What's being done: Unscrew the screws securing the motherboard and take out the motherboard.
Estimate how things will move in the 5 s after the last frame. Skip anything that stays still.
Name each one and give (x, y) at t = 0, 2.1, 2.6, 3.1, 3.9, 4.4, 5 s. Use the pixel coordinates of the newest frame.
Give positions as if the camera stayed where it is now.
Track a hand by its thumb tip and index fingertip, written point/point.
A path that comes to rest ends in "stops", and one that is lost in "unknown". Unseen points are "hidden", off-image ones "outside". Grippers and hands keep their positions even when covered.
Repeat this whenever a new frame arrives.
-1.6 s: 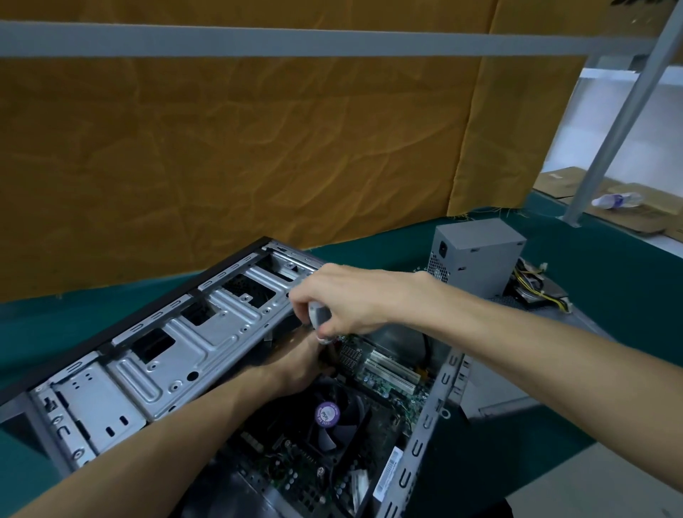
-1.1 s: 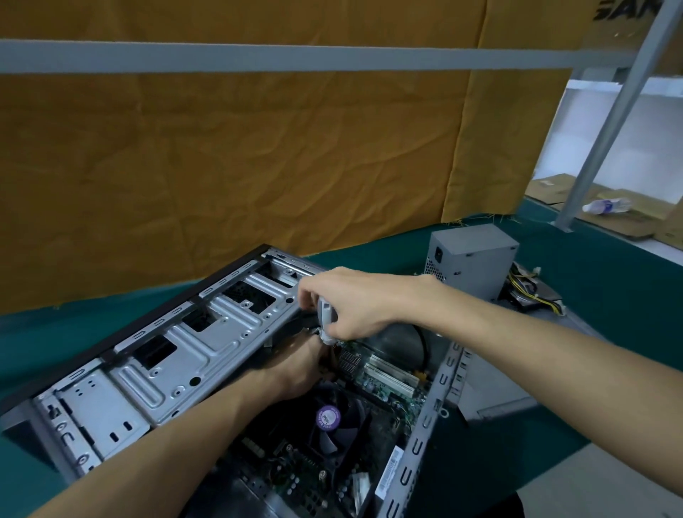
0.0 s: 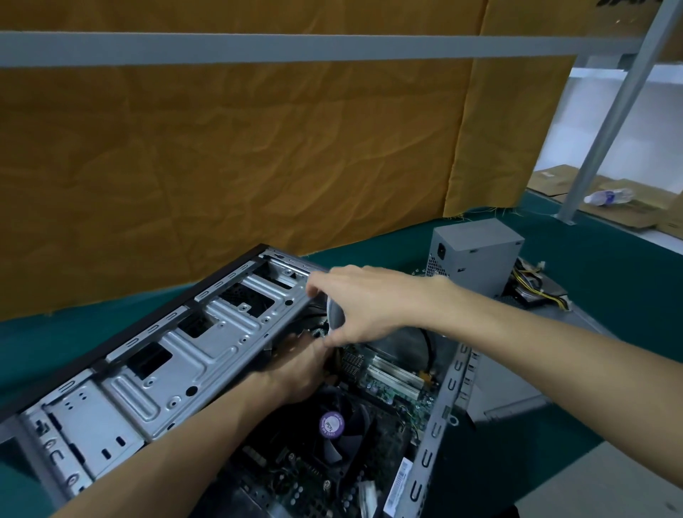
grey and white screwdriver: (335, 316) (339, 334) (334, 319) (341, 329) (348, 329) (409, 240) (387, 265)
left hand: (333, 369)/(336, 355) (336, 366)/(342, 349) (334, 369)/(337, 356) (336, 370)/(339, 356) (333, 376)/(331, 373) (336, 373)/(333, 373) (328, 269)/(335, 264)
right hand: (325, 334)/(322, 298) (322, 317)/(327, 297) (330, 335)/(319, 305) (331, 326)/(337, 307) (348, 330)/(335, 324) (413, 235)/(405, 248) (363, 276)/(360, 260)

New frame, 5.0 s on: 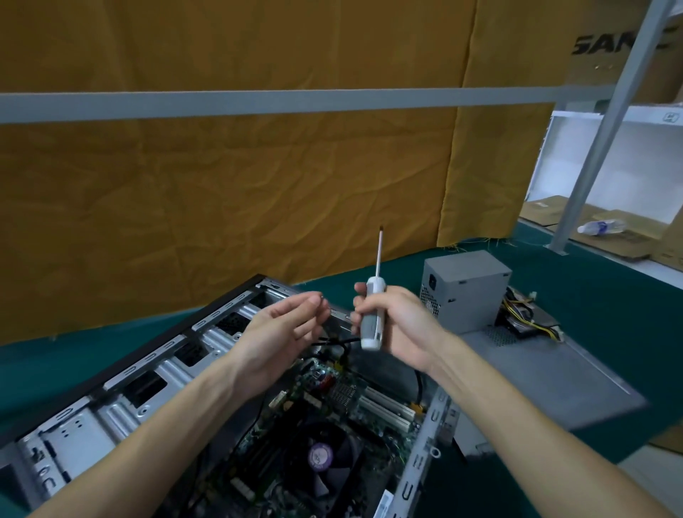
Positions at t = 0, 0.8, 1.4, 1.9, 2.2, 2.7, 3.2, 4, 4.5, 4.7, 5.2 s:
grey and white screwdriver: (375, 297) (400, 259) (395, 311) (376, 301) (376, 325) (311, 306) (297, 302) (335, 316) (315, 318) stops
open desktop computer case: (258, 421) (258, 421) (267, 398) (263, 408) (246, 427) (231, 446) (234, 452) (246, 450) stops
left hand: (318, 301)/(325, 296) (343, 292)/(349, 289) (335, 306)/(344, 300) (299, 336)/(327, 289) (287, 341)/(310, 295) (225, 353)/(216, 324) (199, 353)/(203, 329) (311, 355)/(305, 364) (322, 365)/(325, 355) (326, 361)/(324, 357) (329, 360)/(321, 367)
right hand: (352, 307)/(349, 292) (383, 268)/(387, 275) (391, 312)/(401, 326) (354, 314)/(392, 323) (355, 335)/(394, 338) (285, 326)/(321, 307) (278, 321)/(307, 302) (319, 326)/(326, 307) (300, 325)/(309, 309) (296, 322)/(306, 308) (299, 320)/(308, 303)

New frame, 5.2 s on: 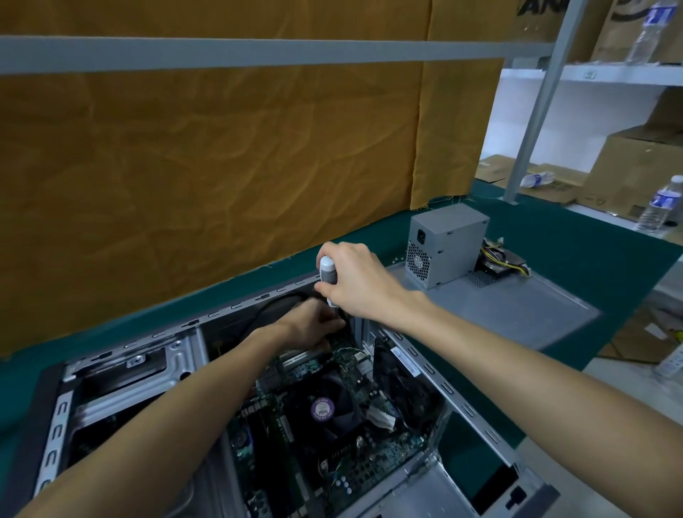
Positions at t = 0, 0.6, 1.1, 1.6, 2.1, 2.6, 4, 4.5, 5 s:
grey and white screwdriver: (329, 276) (330, 302) (323, 289) (328, 300) (332, 290) hidden (336, 305) hidden hidden
left hand: (342, 322)/(333, 330) (338, 324)/(337, 328) (327, 330)/(333, 331) (332, 330)/(335, 322) (337, 333)/(332, 331) (337, 332)/(339, 311) (339, 339)/(345, 316) (332, 340)/(330, 325) (334, 338)/(331, 319)
right hand: (315, 284)/(321, 267) (306, 271)/(323, 263) (337, 282)/(320, 274) (328, 277)/(328, 267) (343, 296)/(326, 291) (312, 290)/(320, 258) (314, 291)/(324, 269) (328, 297)/(317, 269) (324, 284)/(318, 271)

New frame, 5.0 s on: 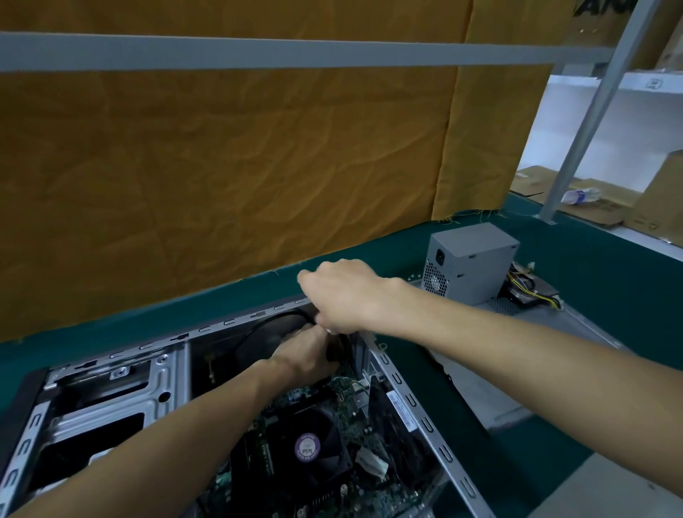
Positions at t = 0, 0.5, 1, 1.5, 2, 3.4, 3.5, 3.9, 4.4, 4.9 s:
grey and white screwdriver: hidden hidden hidden hidden hidden (369, 264) (392, 251) (426, 292) (419, 283) (376, 339)
left hand: (334, 360)/(333, 338) (335, 356)/(334, 332) (335, 360)/(336, 337) (335, 358)/(339, 332) (336, 358)/(335, 341) (340, 281)/(346, 278) (343, 284)/(346, 285) (328, 286)/(334, 284) (329, 287)/(332, 285) (289, 302)/(287, 291)
right hand: (324, 306)/(319, 292) (317, 313)/(313, 279) (327, 311)/(312, 292) (308, 308)/(319, 275) (326, 313)/(315, 303) (342, 274)/(345, 282) (369, 264)/(371, 272) (425, 300)/(425, 309) (409, 289)/(416, 301) (350, 344)/(384, 344)

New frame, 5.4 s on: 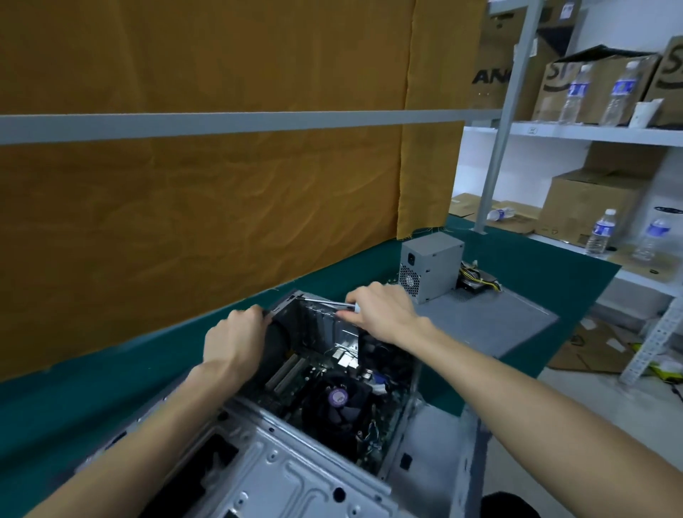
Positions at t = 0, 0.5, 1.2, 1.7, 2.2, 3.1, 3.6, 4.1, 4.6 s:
grey and white screwdriver: (350, 307) (330, 315) (326, 322) (316, 326) (313, 328) (306, 347) (293, 314) (286, 307) (290, 304)
left hand: (268, 310)/(256, 324) (295, 349)/(295, 347) (296, 380)/(307, 382) (299, 386)/(306, 368) (298, 385)/(304, 368) (298, 384)/(306, 370) (291, 364)/(298, 367) (298, 361)/(298, 347) (296, 364)/(297, 362)
right hand: (334, 309)/(356, 311) (323, 326)/(337, 307) (315, 326)/(329, 315) (322, 326)/(317, 318) (321, 329)/(318, 320) (305, 313)/(312, 310) (291, 315)/(286, 295) (272, 307)/(283, 289) (289, 304)/(275, 291)

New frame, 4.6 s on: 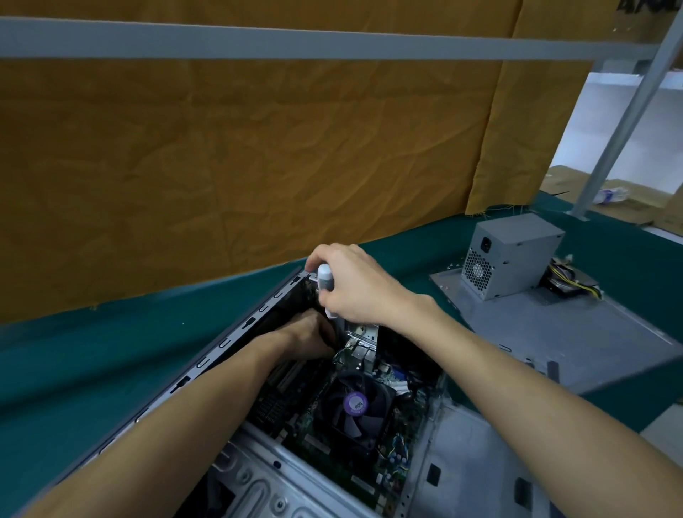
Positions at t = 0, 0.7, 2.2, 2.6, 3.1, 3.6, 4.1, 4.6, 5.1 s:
grey and white screwdriver: (327, 286) hidden (327, 302) (317, 287) (327, 304) (376, 236) (379, 256) (387, 263) (385, 255)
small screw: hidden hidden hidden hidden hidden hidden hidden (342, 318) (349, 268)
left hand: (328, 350)/(329, 349) (329, 350)/(335, 344) (316, 343)/(338, 349) (324, 345)/(329, 342) (331, 345)/(332, 339) (339, 345)/(335, 346) (343, 341)/(334, 347) (346, 321)/(340, 328) (357, 267)/(344, 280)
right hand: (325, 287)/(310, 268) (334, 292)/(327, 270) (328, 300)/(320, 280) (304, 296)/(326, 268) (330, 307)/(320, 302) (386, 232)/(381, 243) (384, 255)/(363, 262) (383, 262)/(380, 261) (352, 270)/(359, 267)

